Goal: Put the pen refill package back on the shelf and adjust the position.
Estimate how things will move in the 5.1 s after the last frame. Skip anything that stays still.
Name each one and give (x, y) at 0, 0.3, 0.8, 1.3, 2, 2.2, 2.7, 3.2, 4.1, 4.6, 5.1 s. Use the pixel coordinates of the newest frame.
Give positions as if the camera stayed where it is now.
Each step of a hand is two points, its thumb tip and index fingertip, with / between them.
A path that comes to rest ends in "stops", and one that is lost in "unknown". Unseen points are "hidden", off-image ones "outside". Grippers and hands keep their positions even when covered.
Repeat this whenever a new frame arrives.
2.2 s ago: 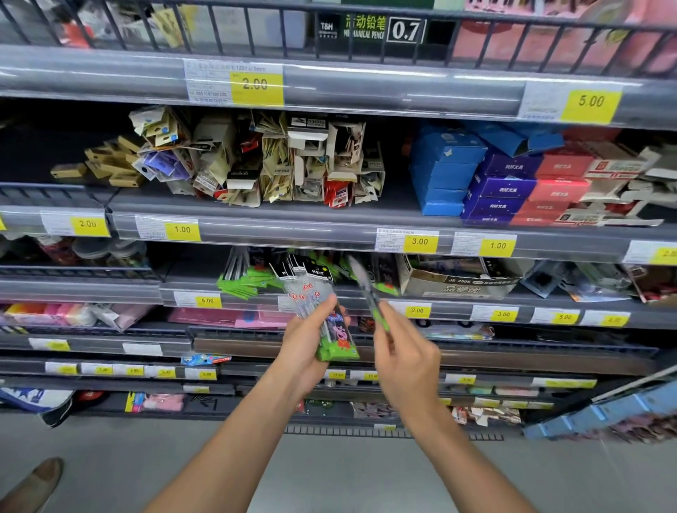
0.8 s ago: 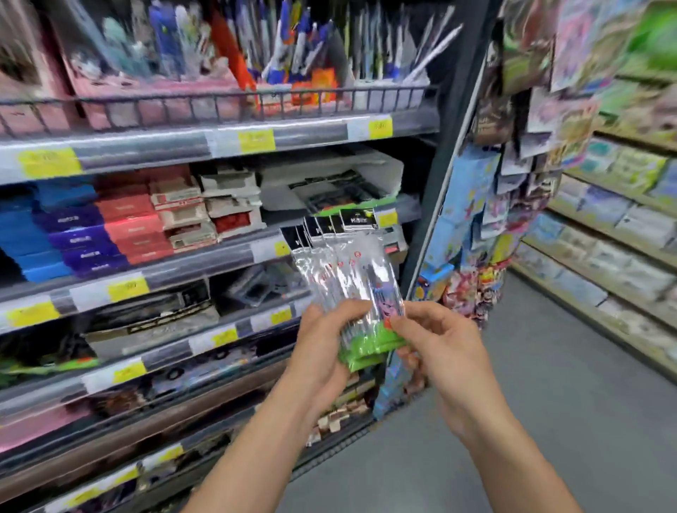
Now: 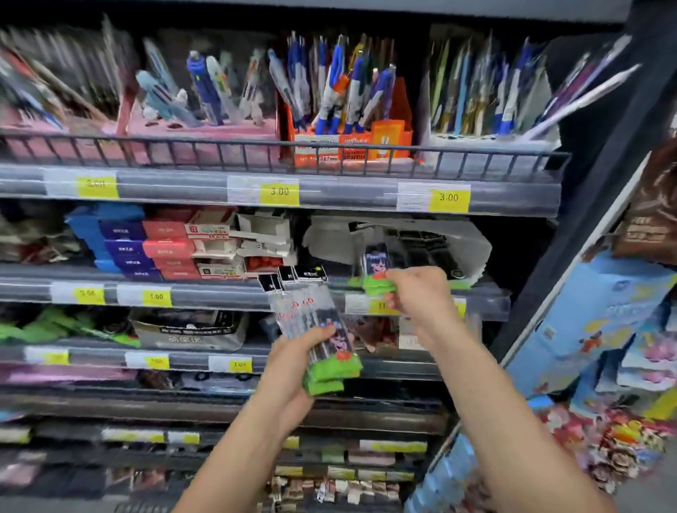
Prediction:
bunch of green-edged pen refill packs: (313, 328) (296, 321) (305, 314) (304, 310) (325, 306) (314, 307) (299, 327) (309, 319) (329, 317) stops
green-edged cartoon pen refill pack: (374, 262) (345, 249) (337, 251) (334, 252) hidden hidden hidden hidden hidden hidden hidden
green-edged cartoon pen refill pack: hidden hidden hidden hidden (362, 299) (359, 292) (338, 254) stops
green-edged cartoon pen refill pack: hidden hidden hidden hidden hidden hidden hidden hidden (375, 301) (369, 254) (365, 254)
left hand: (341, 330)/(338, 328) (325, 326)/(326, 321) (330, 319)/(333, 313) (330, 314)/(333, 309) (354, 322)/(361, 316) (345, 318)/(351, 312) (325, 334)/(332, 332) (330, 312)/(337, 316) (344, 327)/(344, 314) (340, 326)/(334, 322) (345, 322)/(342, 315)
right hand: (386, 278)/(381, 290) (358, 254)/(359, 256) (343, 265)/(355, 264) (344, 262)/(343, 256) (378, 326)/(368, 328) (377, 316)/(368, 320) (355, 253)/(351, 264) (361, 257)/(353, 262) (384, 324)/(387, 306) (379, 255)/(383, 269) (376, 255)/(385, 265)

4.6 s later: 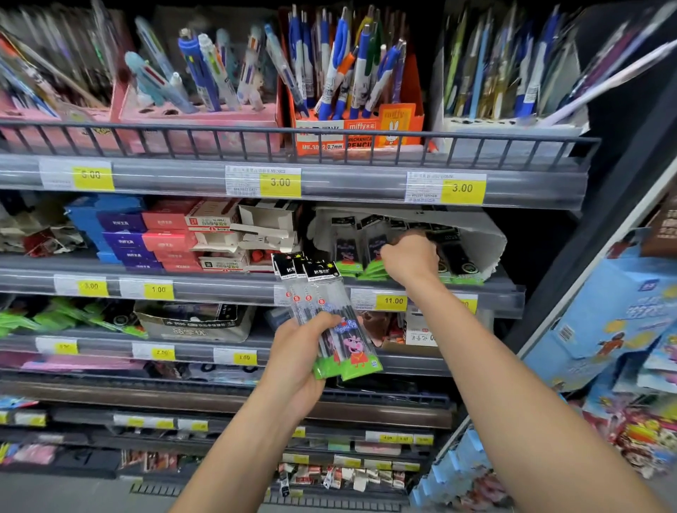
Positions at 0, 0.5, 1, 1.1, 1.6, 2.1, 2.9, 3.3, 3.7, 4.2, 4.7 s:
bunch of green-edged pen refill packs: (330, 315) (335, 313) (346, 303) (346, 302) (337, 303) (337, 303) (360, 300) (379, 284) (377, 290) (393, 286) (461, 264)
green-edged cartoon pen refill pack: hidden hidden (371, 306) (376, 304) (421, 256) (407, 252) (404, 251) (404, 251) (404, 251) (404, 251) hidden
green-edged cartoon pen refill pack: hidden hidden hidden hidden hidden hidden hidden (407, 293) (450, 265) (434, 255) hidden
left hand: (345, 324)/(339, 319) (350, 319)/(347, 311) (351, 307)/(367, 303) (360, 310)/(372, 306) (343, 302)/(354, 296) (343, 301)/(354, 297) (371, 299)/(379, 297) (394, 299)/(407, 295) (381, 291)/(399, 290) (397, 300)/(403, 305) (462, 253)/(455, 255)
right hand: (387, 249)/(391, 264) (383, 249)/(393, 258) (387, 325)/(389, 315) (390, 325)/(391, 316) (426, 264)/(423, 268) (413, 255)/(416, 265) (401, 284)/(394, 287) (412, 324)/(419, 301) (456, 282)/(460, 270) (445, 265)/(452, 267) (481, 280)/(483, 273)

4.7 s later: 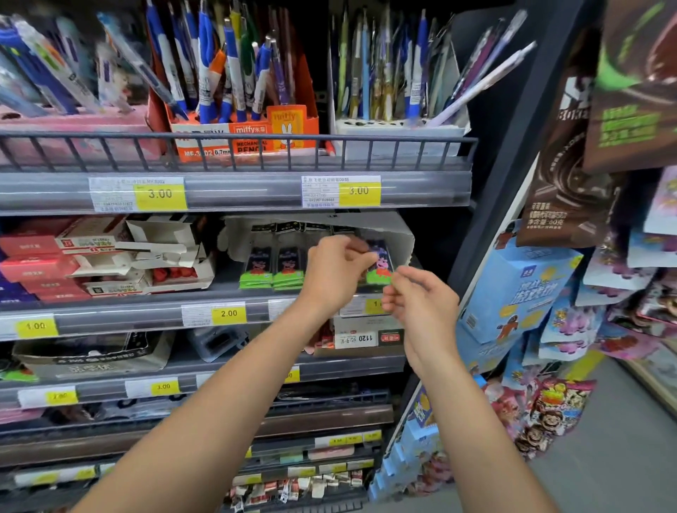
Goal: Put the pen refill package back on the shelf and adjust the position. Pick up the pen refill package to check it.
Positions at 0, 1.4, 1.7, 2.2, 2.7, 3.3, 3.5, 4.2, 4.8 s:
left hand: (374, 253)/(368, 256) outside outside outside outside outside outside outside outside
right hand: (393, 278)/(395, 271) outside outside outside outside outside/(12, 382) outside/(7, 382) outside outside

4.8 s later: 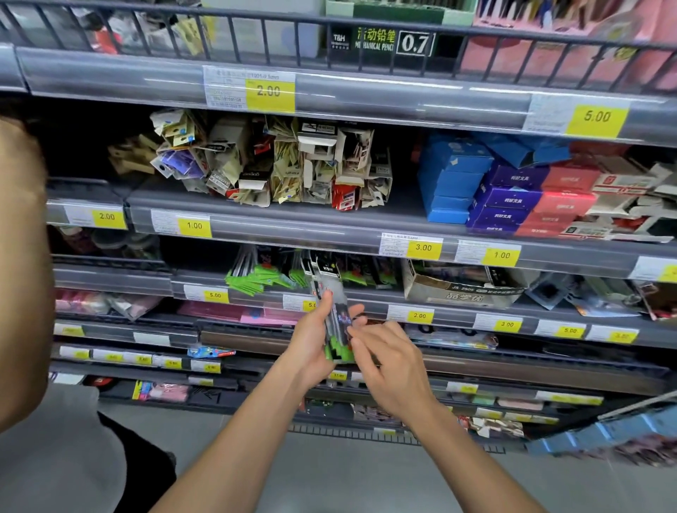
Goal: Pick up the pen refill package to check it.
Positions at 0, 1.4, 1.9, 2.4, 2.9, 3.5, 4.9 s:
second bunch of green-edged pen refill packs: (334, 313) (295, 315) (286, 319) (298, 308) (275, 319) (274, 321) (299, 313)
left hand: (328, 292)/(356, 308) (307, 307)/(317, 312) (298, 309)/(307, 314) (288, 283)/(326, 297) (297, 315)/(307, 310) (289, 315)/(301, 317) (320, 311)/(333, 310)
right hand: (358, 337)/(351, 329) (346, 292)/(354, 280) (346, 275)/(346, 268) (324, 350)/(325, 328) (339, 290)/(345, 277) (338, 284)/(336, 286) (317, 357)/(321, 337)

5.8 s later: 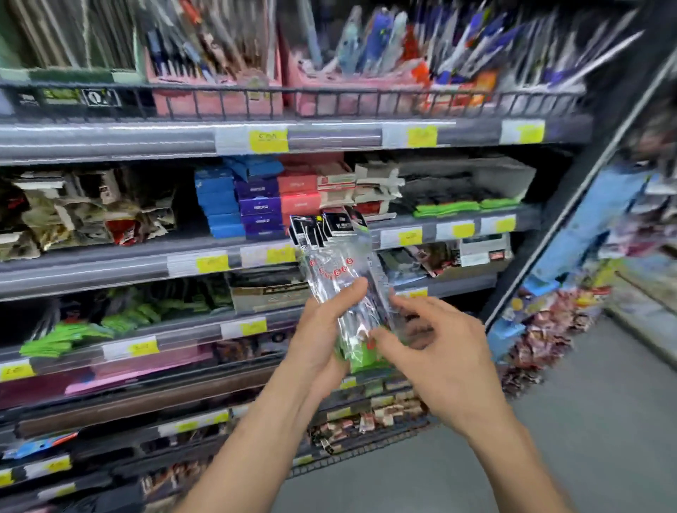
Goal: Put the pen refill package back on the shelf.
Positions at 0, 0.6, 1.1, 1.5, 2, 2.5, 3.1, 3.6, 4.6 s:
second bunch of green-edged pen refill packs: (341, 291) (484, 251) (492, 225) (490, 234) (482, 227) (479, 219) (482, 213) (481, 215) (464, 221)
black pen refill pack: hidden (520, 231) (517, 217) (521, 211) (500, 189) (501, 189) (503, 189) (508, 180) (531, 179)
left hand: (371, 286)/(370, 278) (515, 239)/(483, 248) (535, 205)/(485, 222) (511, 219)/(491, 226) (500, 216)/(486, 219) (495, 207)/(487, 209) (497, 203)/(496, 204) (502, 196)/(484, 207) (483, 215)/(469, 215)
right hand: (372, 332)/(384, 294) (551, 255)/(542, 251) (541, 235)/(539, 236) (537, 231)/(543, 231) (515, 188)/(515, 192) (515, 210)/(501, 200) (509, 199)/(503, 191) (504, 195)/(494, 189) (512, 209)/(512, 211)

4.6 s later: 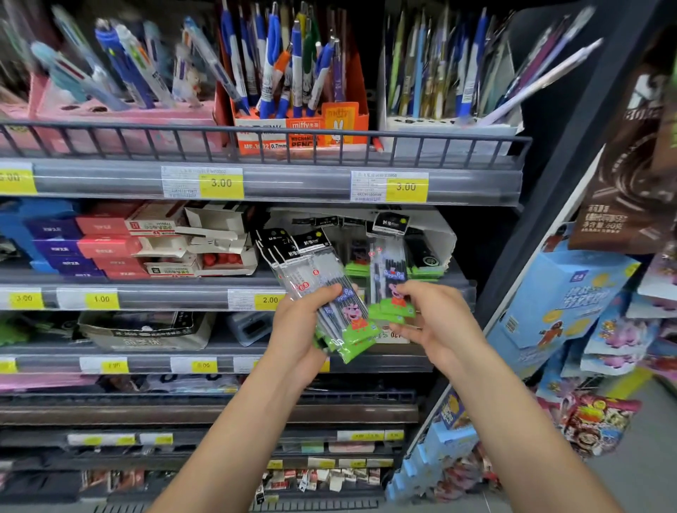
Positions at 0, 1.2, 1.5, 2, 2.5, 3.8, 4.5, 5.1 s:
second bunch of green-edged pen refill packs: (323, 294) (331, 298) (353, 329) (349, 289) (348, 278) (317, 279) (326, 286) (326, 271)
green-edged cartoon pen refill pack: (389, 270) (389, 299) (393, 296) (385, 268) (392, 258) (389, 249) stops
left hand: (344, 292)/(343, 286) (351, 300)/(350, 291) (370, 328)/(381, 318) (365, 285)/(368, 278) (365, 274)/(370, 270) (330, 272)/(339, 275) (328, 279)/(342, 276) (335, 257)/(339, 267)
right hand: (393, 289)/(391, 292) (385, 280)/(386, 270) (384, 275)/(386, 272) (431, 299)/(414, 269) (393, 291)/(387, 283) (398, 284)/(393, 262) (372, 324)/(343, 286) (357, 309)/(351, 288)

